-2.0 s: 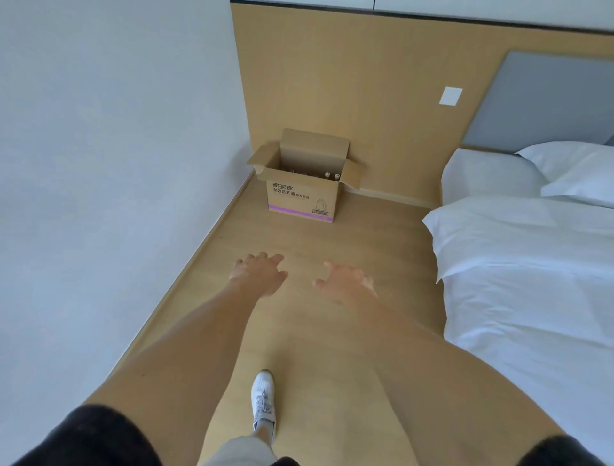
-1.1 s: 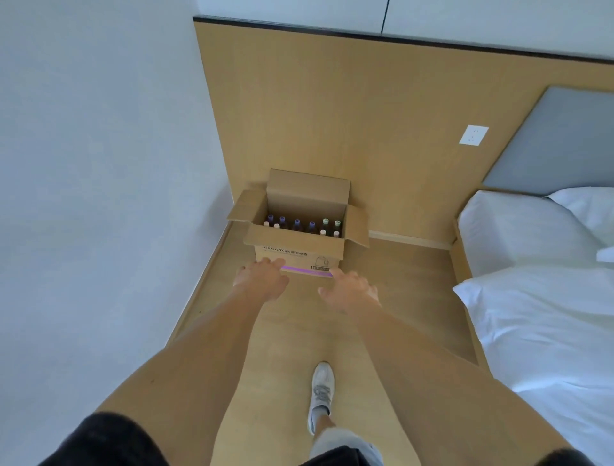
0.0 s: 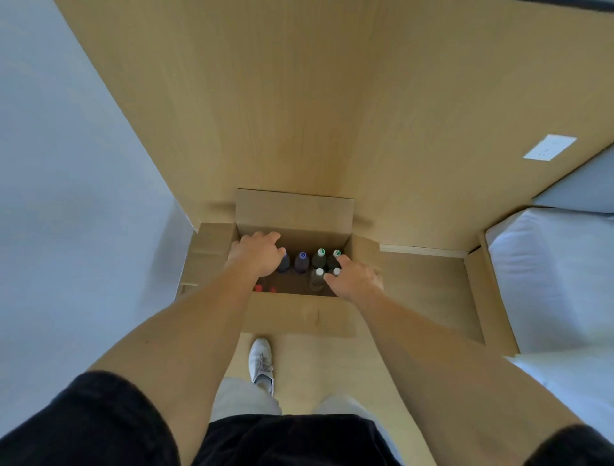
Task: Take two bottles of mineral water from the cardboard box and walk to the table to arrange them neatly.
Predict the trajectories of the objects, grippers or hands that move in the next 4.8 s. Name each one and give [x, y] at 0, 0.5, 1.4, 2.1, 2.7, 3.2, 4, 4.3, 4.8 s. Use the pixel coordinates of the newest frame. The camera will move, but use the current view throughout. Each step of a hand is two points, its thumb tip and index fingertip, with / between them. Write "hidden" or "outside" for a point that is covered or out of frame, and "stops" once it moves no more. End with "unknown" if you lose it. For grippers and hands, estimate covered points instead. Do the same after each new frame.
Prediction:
clear water bottle with white cap and red-white label: [318, 279] [318, 279] [319, 272] [293, 271] [285, 277] [286, 271] [292, 189] [308, 151] [363, 136]
clear water bottle with white cap and red-white label: [336, 273] [336, 273] [330, 272] [321, 277] [302, 283] [303, 279] [316, 197] [335, 165] [392, 155]
left hand: [281, 246]/[275, 234] [290, 245]/[288, 236] [318, 275]/[317, 268] [291, 272]/[293, 268] [280, 284]/[284, 268] [287, 278]/[285, 266] [301, 192]/[299, 188] [317, 155]/[313, 152] [375, 139]/[366, 133]
right hand: [328, 274]/[340, 261] [322, 258]/[335, 252] [329, 276]/[333, 267] [320, 276]/[323, 269] [301, 288]/[303, 273] [299, 281]/[303, 270] [308, 192]/[305, 186] [327, 160]/[326, 156] [386, 135]/[384, 139]

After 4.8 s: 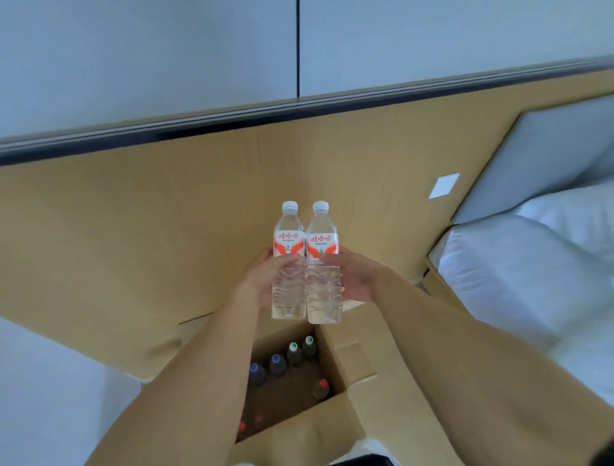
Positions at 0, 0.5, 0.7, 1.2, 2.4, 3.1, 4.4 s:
clear water bottle with white cap and red-white label: [289, 262] [362, 301] [439, 346] outside hidden hidden hidden
clear water bottle with white cap and red-white label: [323, 264] [399, 322] [485, 387] outside hidden hidden hidden
left hand: [301, 262]/[291, 253] [379, 317]/[374, 293] [453, 373]/[457, 344] outside unknown
right hand: [311, 260]/[310, 252] [382, 327]/[383, 300] [469, 391]/[466, 353] outside unknown

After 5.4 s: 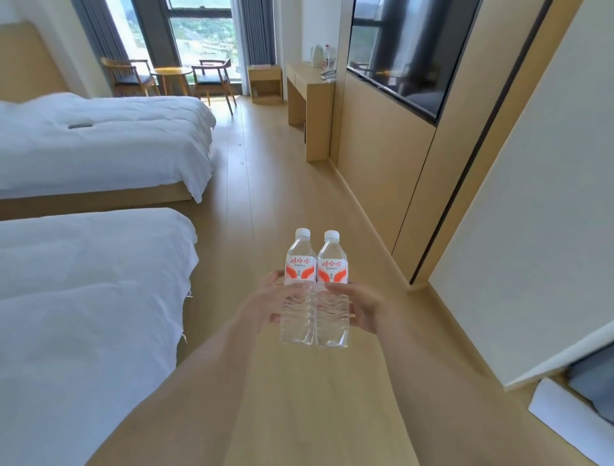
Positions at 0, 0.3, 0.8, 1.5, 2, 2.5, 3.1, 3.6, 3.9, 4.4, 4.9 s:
clear water bottle with white cap and red-white label: [299, 288] [290, 244] [277, 183] [279, 134] [268, 121] [256, 99] [260, 89] [260, 80] [256, 75] [255, 67] [259, 64]
clear water bottle with white cap and red-white label: [332, 290] [318, 245] [298, 185] [293, 135] [281, 120] [268, 101] [270, 88] [269, 80] [264, 74] [263, 70] [266, 64]
left hand: [311, 289]/[299, 275] [299, 247]/[290, 236] [282, 181]/[278, 178] [285, 129]/[275, 130] [273, 118]/[265, 117] [260, 94]/[255, 97] [264, 85]/[259, 86] [263, 77]/[258, 78] [259, 72]/[255, 74] [257, 63]/[256, 67] [261, 62]/[259, 63]
right hand: [324, 289]/[324, 285] [309, 244]/[312, 242] [290, 182]/[295, 184] [289, 132]/[289, 136] [277, 118]/[277, 122] [264, 98]/[265, 102] [267, 85]/[268, 90] [266, 77]/[267, 81] [261, 72]/[262, 74] [260, 67]/[262, 71] [264, 62]/[264, 66]

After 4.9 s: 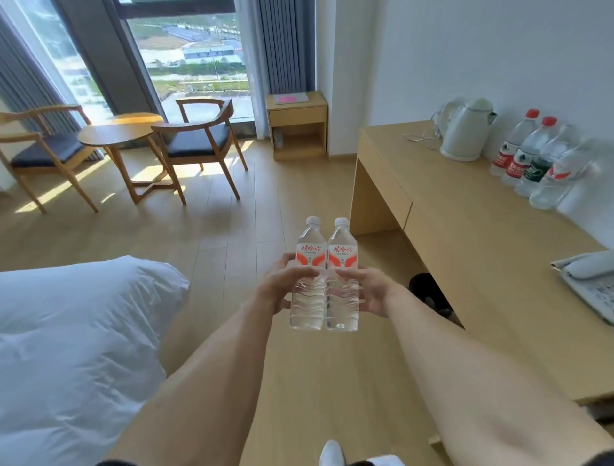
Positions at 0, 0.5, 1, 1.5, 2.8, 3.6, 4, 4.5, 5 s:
clear water bottle with white cap and red-white label: [309, 275] [366, 206] [425, 136] [496, 115] [549, 128] [563, 104] [580, 105] [582, 97] [578, 87]
clear water bottle with white cap and red-white label: [342, 276] [392, 224] [456, 190] [528, 183] [568, 196] [569, 181] [570, 183] [571, 184] [578, 176]
left hand: [321, 275]/[308, 258] [374, 218]/[368, 207] [438, 183]/[445, 174] [502, 184]/[517, 172] [537, 196]/[557, 179] [561, 179]/[592, 154] [586, 169]/outside [585, 164]/outside [576, 150]/outside
right hand: [334, 273]/[334, 271] [384, 218]/[387, 221] [448, 187]/[457, 193] [514, 191]/[542, 189] [548, 208]/[582, 205] [561, 189]/[597, 182] [562, 189]/[598, 185] [560, 191]/[603, 182] [573, 191]/outside

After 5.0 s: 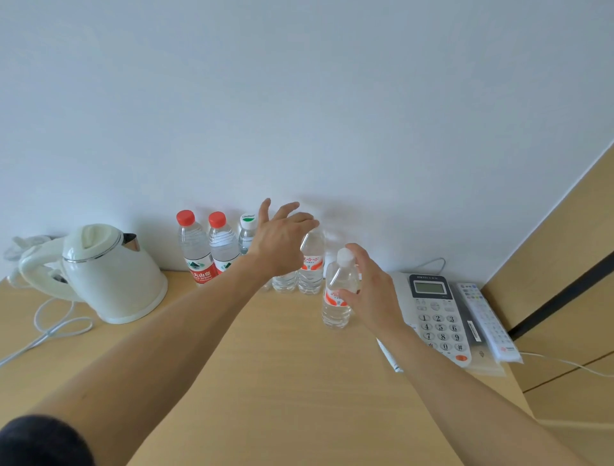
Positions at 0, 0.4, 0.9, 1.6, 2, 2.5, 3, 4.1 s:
clear water bottle with white cap and red-white label: [311, 259] [302, 250] [302, 250] [305, 253] [305, 254] [289, 281] [289, 281] hidden
clear water bottle with white cap and red-white label: [340, 288] [338, 256] [338, 257] [338, 258] [337, 258] [336, 266] [336, 266] hidden
left hand: [292, 248]/[317, 219] [292, 246]/[317, 218] [293, 243]/[317, 219] [308, 257]/[313, 225] [311, 253]/[313, 223] [321, 216]/[308, 205] [375, 209]/[363, 202] unknown
right hand: [336, 292]/[345, 251] [338, 260]/[347, 221] [347, 256]/[344, 219] [343, 255]/[344, 220] [350, 257]/[343, 218] [356, 245]/[356, 209] [413, 230]/[423, 219] unknown

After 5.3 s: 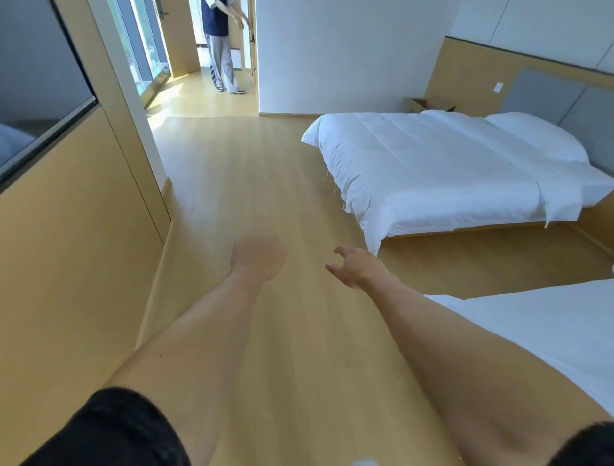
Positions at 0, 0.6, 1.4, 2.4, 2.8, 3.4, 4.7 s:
left hand: [281, 246]/[272, 243] [271, 192]/[267, 188] [264, 141]/[260, 139] [248, 109]/[246, 109] [260, 94]/[258, 95] [264, 86]/[263, 87] [264, 67]/[264, 68]
right hand: [327, 261]/[336, 249] [302, 194]/[308, 189] [285, 145]/[291, 143] [264, 111]/[270, 112] [273, 99]/[278, 99] [275, 88]/[279, 88] [272, 73]/[275, 74]

